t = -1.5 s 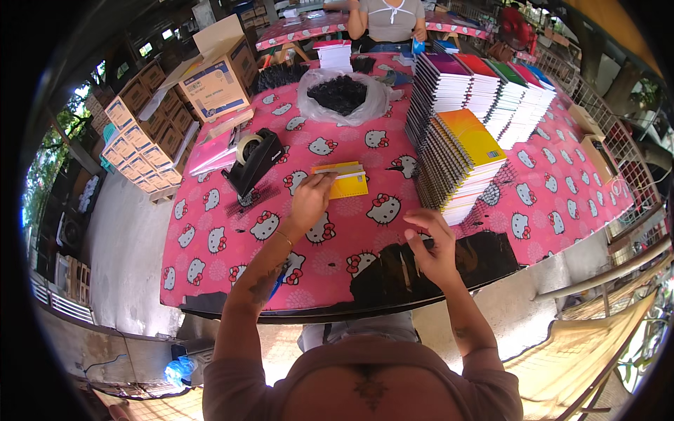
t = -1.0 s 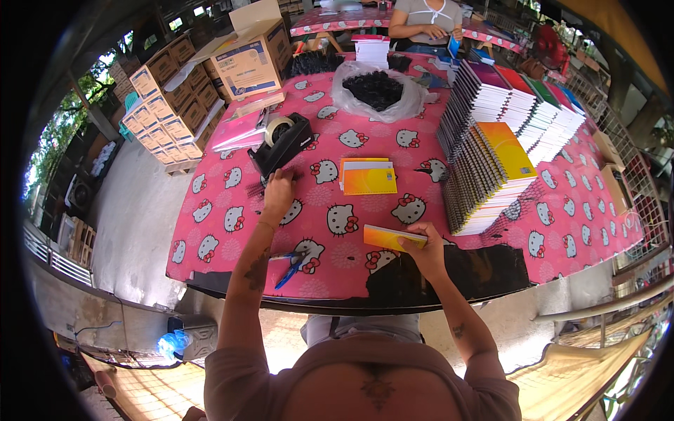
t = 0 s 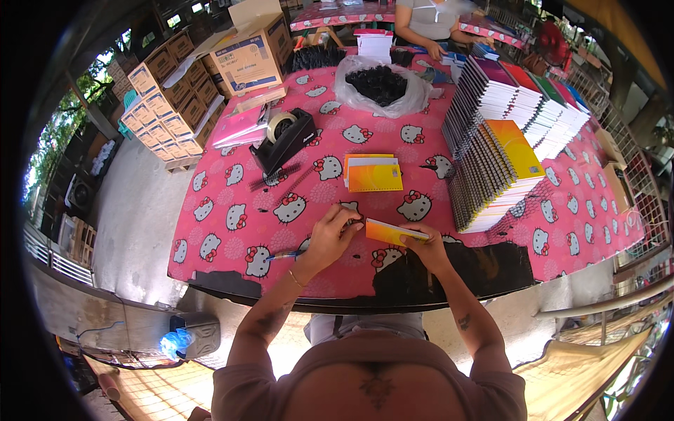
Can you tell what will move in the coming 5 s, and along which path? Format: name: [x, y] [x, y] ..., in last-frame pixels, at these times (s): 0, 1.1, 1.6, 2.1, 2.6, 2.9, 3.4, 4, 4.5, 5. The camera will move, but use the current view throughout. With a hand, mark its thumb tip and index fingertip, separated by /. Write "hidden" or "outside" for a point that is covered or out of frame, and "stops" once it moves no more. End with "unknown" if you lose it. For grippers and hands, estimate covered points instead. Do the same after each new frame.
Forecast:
yellow-orange notebook: [396, 233] [391, 239] [397, 236] [387, 234] [385, 235] [382, 238] [388, 242] [393, 240] [524, 122] [516, 146]
black spiral binding coil: [342, 222] [360, 219] [394, 224] [386, 225] [386, 228] [384, 232] [393, 236] [397, 234] [541, 115] [502, 148]
left hand: [358, 223]/[360, 211] [379, 231]/[373, 209] [389, 261]/[377, 220] [396, 264]/[388, 218] [405, 273]/[402, 233] [407, 270]/[404, 230] [400, 241]/[402, 230] [397, 243]/[398, 231] [520, 115]/[521, 99] [379, 189]/[381, 171]
right hand: [401, 236]/[398, 226] [403, 241]/[401, 234] [397, 240]/[394, 232] [392, 243]/[386, 233] [395, 239]/[390, 232] [392, 242]/[388, 237] [403, 244]/[402, 232] [417, 237]/[420, 226] [539, 144]/[539, 124] [528, 201]/[534, 179]

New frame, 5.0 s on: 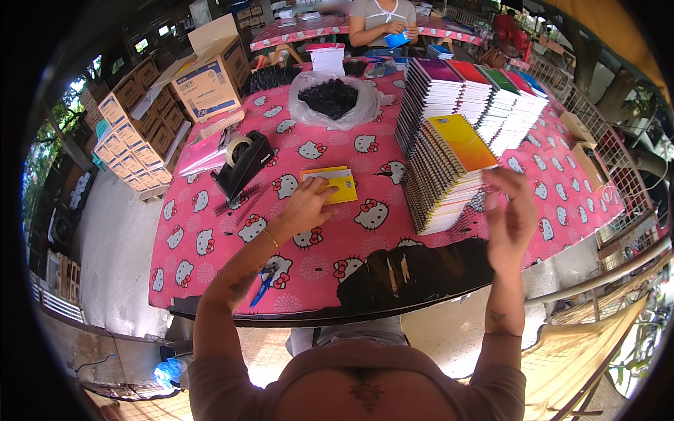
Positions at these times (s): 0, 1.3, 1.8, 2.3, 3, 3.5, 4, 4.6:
yellow-orange notebook: [331, 188] [359, 234] [357, 236] [357, 237] [353, 245] [348, 249] [355, 231] [347, 232]
black spiral binding coil: hidden [275, 201] [306, 233] [310, 229] [323, 227] [328, 231] [352, 218] [348, 222]
left hand: [338, 201]/[338, 183] [288, 203]/[287, 198] [320, 232]/[322, 225] [323, 227]/[323, 221] [345, 245]/[324, 210] [351, 247]/[332, 206] [364, 258]/[349, 213] [372, 272]/[361, 230]
right hand: [476, 194]/[480, 171] [366, 236]/[366, 226] [365, 237]/[364, 229] [366, 238]/[364, 230] [359, 241]/[360, 230] [354, 245]/[353, 231] [357, 236]/[354, 219] [356, 241]/[352, 229]

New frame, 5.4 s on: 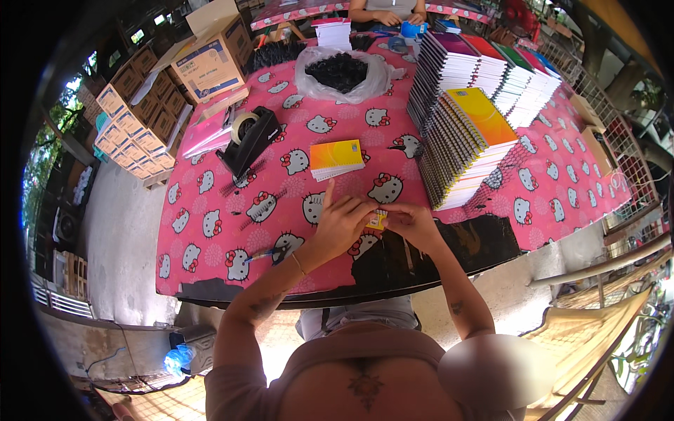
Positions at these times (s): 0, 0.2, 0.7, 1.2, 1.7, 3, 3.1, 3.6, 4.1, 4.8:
yellow-orange notebook: [360, 218] [362, 219] [413, 162] [485, 115] stops
yellow-orange notebook: [336, 155] [336, 155] [336, 155] [336, 155] [338, 154] [371, 212] stops
black spiral binding coil: [363, 210] [365, 210] [417, 165] [469, 118] stops
black spiral binding coil: hidden hidden hidden hidden hidden [316, 216] [316, 215] [315, 211] [319, 205] [326, 187]
left hand: [371, 214]/[373, 206] [371, 216]/[372, 207] [394, 165]/[404, 156] [446, 125]/[460, 115] [337, 174]/[339, 162] [328, 210]/[328, 201] [328, 209]/[328, 200] [329, 207]/[327, 200] [337, 209]/[339, 195] [360, 236]/[345, 201]
right hand: [383, 219]/[380, 209] [389, 218]/[386, 209] [456, 189]/[479, 170] [504, 152]/[524, 129] [419, 215]/[418, 202] [377, 216]/[374, 205] stops

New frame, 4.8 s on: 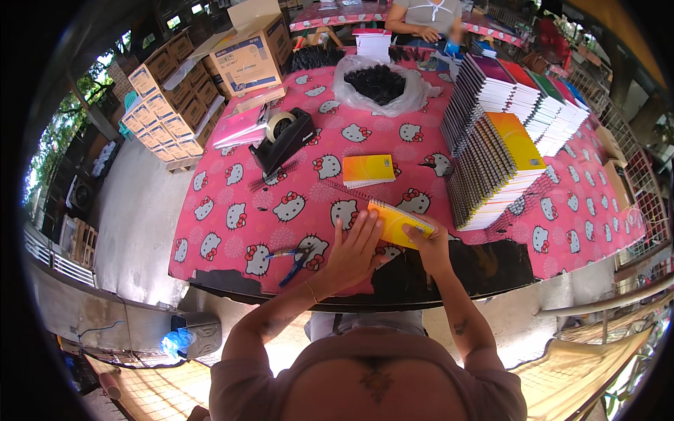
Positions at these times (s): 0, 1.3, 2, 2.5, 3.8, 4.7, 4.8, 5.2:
yellow-orange notebook: [400, 226] [391, 231] [384, 231] [393, 235] [519, 139] stops
yellow-orange notebook: [368, 168] [368, 168] [368, 168] [368, 168] [371, 166] [398, 223] stops
black spiral binding coil: [358, 196] [388, 224] [385, 225] [395, 228] [504, 141] stops
black spiral binding coil: hidden hidden hidden hidden hidden [286, 172] [305, 171] [341, 217]
left hand: [385, 248]/[375, 211] [399, 243]/[396, 212] [408, 257]/[407, 221] [405, 235]/[405, 227] [378, 170]/[380, 161] [303, 171]/[300, 166] [326, 183]/[325, 175] [356, 215]/[357, 208]
right hand: [402, 228]/[401, 217] [395, 240]/[392, 233] [394, 240]/[392, 230] [420, 236]/[416, 227] [566, 219]/[576, 195] [404, 227]/[406, 216] stops

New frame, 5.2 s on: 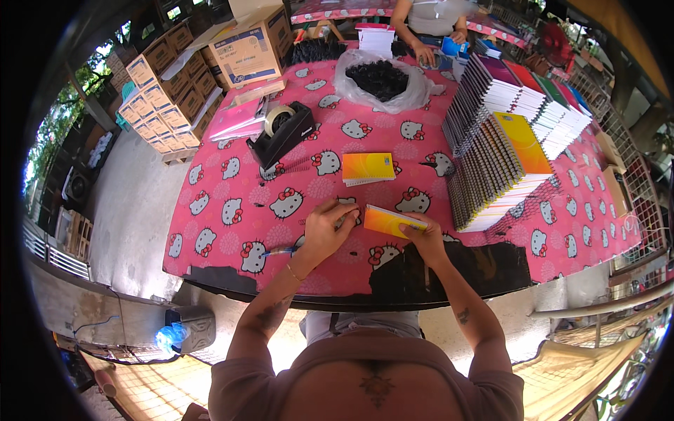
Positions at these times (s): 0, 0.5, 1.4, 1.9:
black spiral binding coil: [339, 216] [340, 209] [347, 204] [368, 211]
left hand: [355, 214]/[355, 206] [356, 207]/[353, 201] [366, 214]/[363, 197] [381, 238]/[366, 194]

